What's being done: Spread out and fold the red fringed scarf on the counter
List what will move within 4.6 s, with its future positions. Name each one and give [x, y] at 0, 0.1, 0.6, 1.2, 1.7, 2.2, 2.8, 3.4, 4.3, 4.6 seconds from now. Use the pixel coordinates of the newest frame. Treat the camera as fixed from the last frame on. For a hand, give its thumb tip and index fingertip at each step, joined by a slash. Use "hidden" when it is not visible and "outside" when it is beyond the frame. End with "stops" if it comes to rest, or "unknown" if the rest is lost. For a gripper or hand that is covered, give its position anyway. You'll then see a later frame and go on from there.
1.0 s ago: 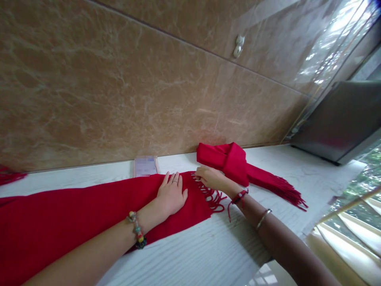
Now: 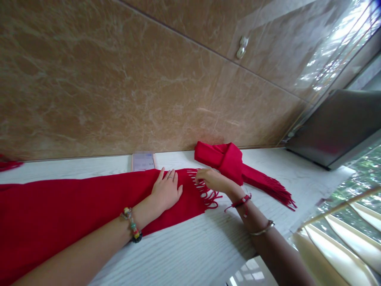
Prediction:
left hand: [181, 185]/[177, 174] [181, 185]/[178, 174] [181, 185]/[177, 174] [181, 184]/[177, 175] [181, 185]/[177, 174] [181, 185]/[177, 175] [187, 197]/[181, 180] [187, 196]/[182, 181] [189, 198]/[186, 183] [189, 198]/[186, 183]
right hand: [206, 178]/[198, 184] [211, 177]/[207, 184] [213, 177]/[211, 183] [208, 177]/[202, 183] [202, 179]/[196, 184] [204, 185]/[199, 191] [213, 179]/[208, 185] [211, 181]/[203, 188] [208, 176]/[201, 178] [209, 175]/[205, 178]

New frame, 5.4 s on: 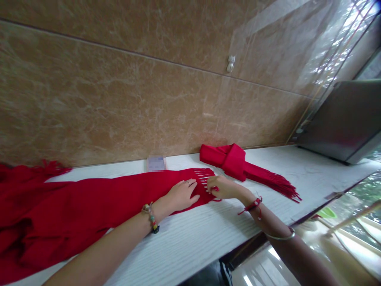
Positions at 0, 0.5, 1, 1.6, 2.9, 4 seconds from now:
left hand: [199, 195]/[198, 184] [200, 199]/[198, 183] [200, 198]/[196, 182] [200, 199]/[196, 183] [191, 186]/[196, 182] [197, 194]/[197, 193]
right hand: [213, 190]/[211, 197] [218, 190]/[219, 197] [222, 187]/[220, 193] [205, 190]/[202, 188] [209, 181]/[204, 172] [223, 181]/[216, 184]

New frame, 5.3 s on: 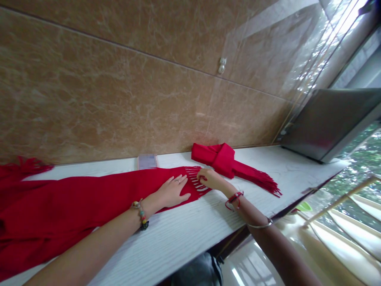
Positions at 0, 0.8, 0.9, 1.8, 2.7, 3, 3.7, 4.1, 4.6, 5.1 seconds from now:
left hand: [191, 196]/[188, 180] [191, 195]/[186, 178] [191, 195]/[186, 178] [191, 195]/[180, 176] [191, 194]/[182, 177] unknown
right hand: [203, 180]/[199, 182] [195, 172]/[192, 169] [189, 172]/[187, 171] [196, 180]/[191, 171] [211, 193]/[201, 196] [225, 189]/[222, 193] [189, 184]/[184, 176] [160, 206]/[156, 190] [165, 208]/[155, 204] [164, 204]/[165, 207]

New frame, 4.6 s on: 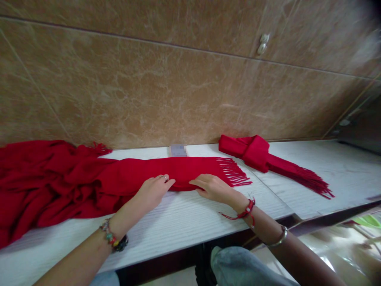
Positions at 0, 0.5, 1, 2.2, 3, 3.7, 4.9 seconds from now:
left hand: [160, 187]/[174, 182] [166, 185]/[172, 185] [169, 188]/[175, 191] [176, 197]/[183, 197] [179, 209]/[186, 196] [183, 203]/[182, 185] [174, 189]/[172, 176]
right hand: [197, 189]/[188, 184] [196, 186]/[196, 188] [198, 187]/[198, 191] [198, 193]/[192, 195] [203, 201]/[193, 188] [196, 199]/[190, 183] [186, 196]/[180, 182]

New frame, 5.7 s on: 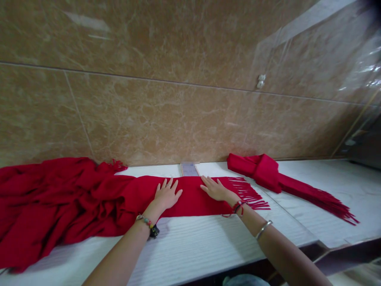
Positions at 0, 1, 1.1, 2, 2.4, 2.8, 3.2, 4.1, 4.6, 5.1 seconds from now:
left hand: [182, 189]/[177, 180] [174, 190]/[167, 183] [174, 191]/[167, 183] unknown
right hand: [204, 188]/[199, 184] [185, 209]/[181, 195] [185, 209]/[181, 196] [160, 213]/[153, 211] [168, 207]/[163, 205] [169, 202]/[165, 201] [166, 204]/[166, 205] [172, 216]/[156, 219] [171, 219]/[168, 198] [189, 220]/[185, 202]

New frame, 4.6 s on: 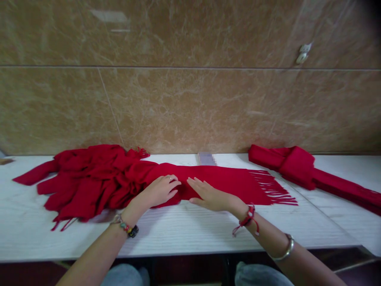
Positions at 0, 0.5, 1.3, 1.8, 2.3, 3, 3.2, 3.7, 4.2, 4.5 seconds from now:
long red fringed scarf: [188, 182] [187, 182] [190, 180] [187, 180] [187, 180] [188, 177] [191, 176] stops
left hand: [176, 191]/[180, 186] [177, 195]/[179, 182] [208, 190]/[204, 174] [205, 181]/[193, 170] [194, 173]/[186, 166] [215, 189]/[216, 181] [220, 199]/[230, 197] [222, 190]/[224, 191] [221, 192]/[224, 195] [220, 196]/[228, 202]
right hand: [190, 201]/[186, 183] [207, 204]/[202, 188] [237, 180]/[232, 171] [229, 182]/[230, 173] [229, 174]/[227, 166] [245, 190]/[238, 183] [251, 201]/[240, 197] [249, 196]/[243, 193] [251, 194]/[252, 199] [258, 201]/[252, 203]

